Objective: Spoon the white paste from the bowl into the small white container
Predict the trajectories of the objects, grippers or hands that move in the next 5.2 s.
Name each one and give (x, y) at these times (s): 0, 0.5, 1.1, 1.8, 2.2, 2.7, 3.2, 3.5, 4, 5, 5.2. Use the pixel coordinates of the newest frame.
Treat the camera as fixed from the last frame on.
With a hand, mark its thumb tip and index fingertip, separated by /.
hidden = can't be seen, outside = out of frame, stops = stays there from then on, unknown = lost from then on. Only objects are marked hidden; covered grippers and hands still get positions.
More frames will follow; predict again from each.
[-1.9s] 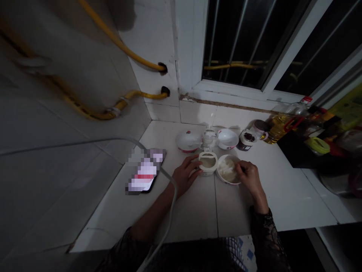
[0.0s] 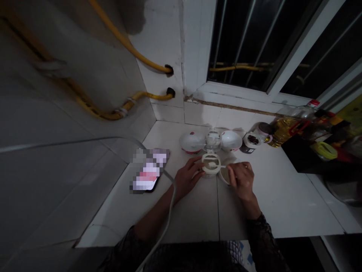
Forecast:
small white plastic spoon: (219, 166) (234, 165) (233, 170) (238, 166) (218, 167) (238, 167) (236, 172) (238, 169) (238, 169) (224, 162) (220, 165)
right hand: (230, 166)/(227, 171) (239, 163)/(238, 168) (239, 165)/(239, 173) (250, 161)/(249, 171) (228, 166)/(226, 171) (243, 164)/(244, 172) (244, 165)/(245, 175) (247, 164)/(248, 174) (247, 164)/(248, 174) (236, 161)/(234, 170) (230, 165)/(229, 170)

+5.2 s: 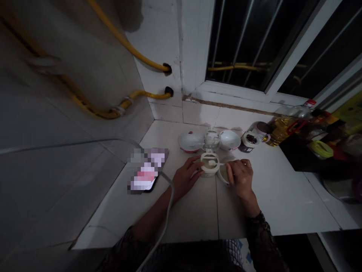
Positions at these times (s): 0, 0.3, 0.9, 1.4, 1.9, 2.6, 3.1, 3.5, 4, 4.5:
small white plastic spoon: (218, 164) (237, 164) (236, 170) (237, 168) (232, 169) (237, 165) (220, 163) (232, 165) (231, 169) (238, 165)
right hand: (229, 163)/(227, 169) (247, 160)/(246, 168) (243, 164)/(245, 175) (245, 164)/(246, 174) (238, 164)/(238, 173) (248, 161)/(247, 171) (232, 164)/(230, 170) (238, 162)/(238, 169) (238, 164)/(238, 173) (249, 160)/(247, 170)

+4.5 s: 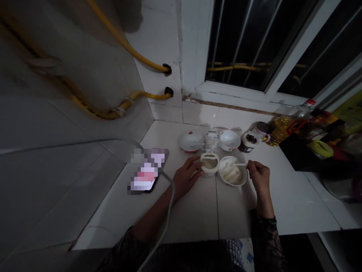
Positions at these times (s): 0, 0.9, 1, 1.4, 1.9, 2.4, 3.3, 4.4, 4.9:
small white plastic spoon: (238, 165) (235, 170) (233, 170) (234, 169) (236, 169) (236, 161) (239, 165) (235, 168) (236, 162)
right hand: (248, 159)/(247, 170) (241, 165)/(244, 175) (238, 166)/(242, 177) (240, 165)/(244, 175) (244, 163)/(245, 174) (249, 158)/(247, 169) (248, 162)/(248, 169) (242, 162)/(241, 171) (249, 157)/(246, 166)

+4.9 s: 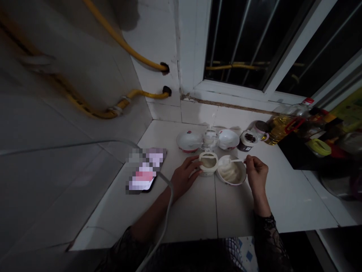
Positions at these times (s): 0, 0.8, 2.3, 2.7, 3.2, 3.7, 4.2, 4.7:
small white plastic spoon: (235, 161) (215, 159) (231, 163) (231, 167) (234, 165) (236, 163) (217, 162) (233, 167)
right hand: (248, 155)/(244, 165) (216, 158)/(218, 164) (237, 158)/(237, 165) (237, 159)/(237, 169) (242, 158)/(243, 168) (246, 158)/(246, 166) (227, 161)/(225, 165) (239, 162)/(241, 172)

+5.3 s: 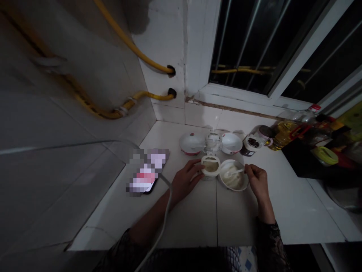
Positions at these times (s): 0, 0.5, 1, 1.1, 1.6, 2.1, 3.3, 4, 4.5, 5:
small white plastic spoon: (236, 172) (237, 164) (233, 164) (240, 165) (237, 171) (236, 172) (239, 171) (218, 168) (239, 170) (232, 173)
right hand: (245, 165)/(246, 175) (251, 161)/(247, 170) (246, 164)/(242, 169) (252, 163)/(250, 169) (244, 167)/(244, 174) (243, 168)/(242, 175) (250, 166)/(249, 177) (226, 169)/(224, 173) (247, 165)/(246, 173) (239, 167)/(238, 176)

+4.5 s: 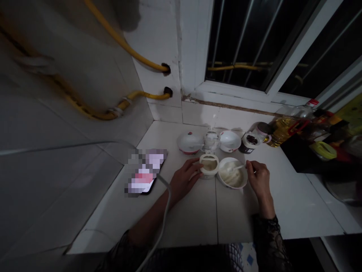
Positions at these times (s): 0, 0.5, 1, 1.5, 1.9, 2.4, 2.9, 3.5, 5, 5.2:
small white plastic spoon: (238, 168) (231, 171) (237, 169) (233, 162) (219, 166) (241, 173) (235, 175) (234, 176) (223, 164) (237, 165)
right hand: (245, 162)/(245, 170) (238, 165)/(237, 173) (247, 162)/(247, 173) (246, 157)/(243, 168) (228, 166)/(226, 170) (251, 165)/(252, 174) (244, 166)/(246, 178) (241, 168)/(246, 180) (237, 164)/(234, 171) (247, 162)/(246, 170)

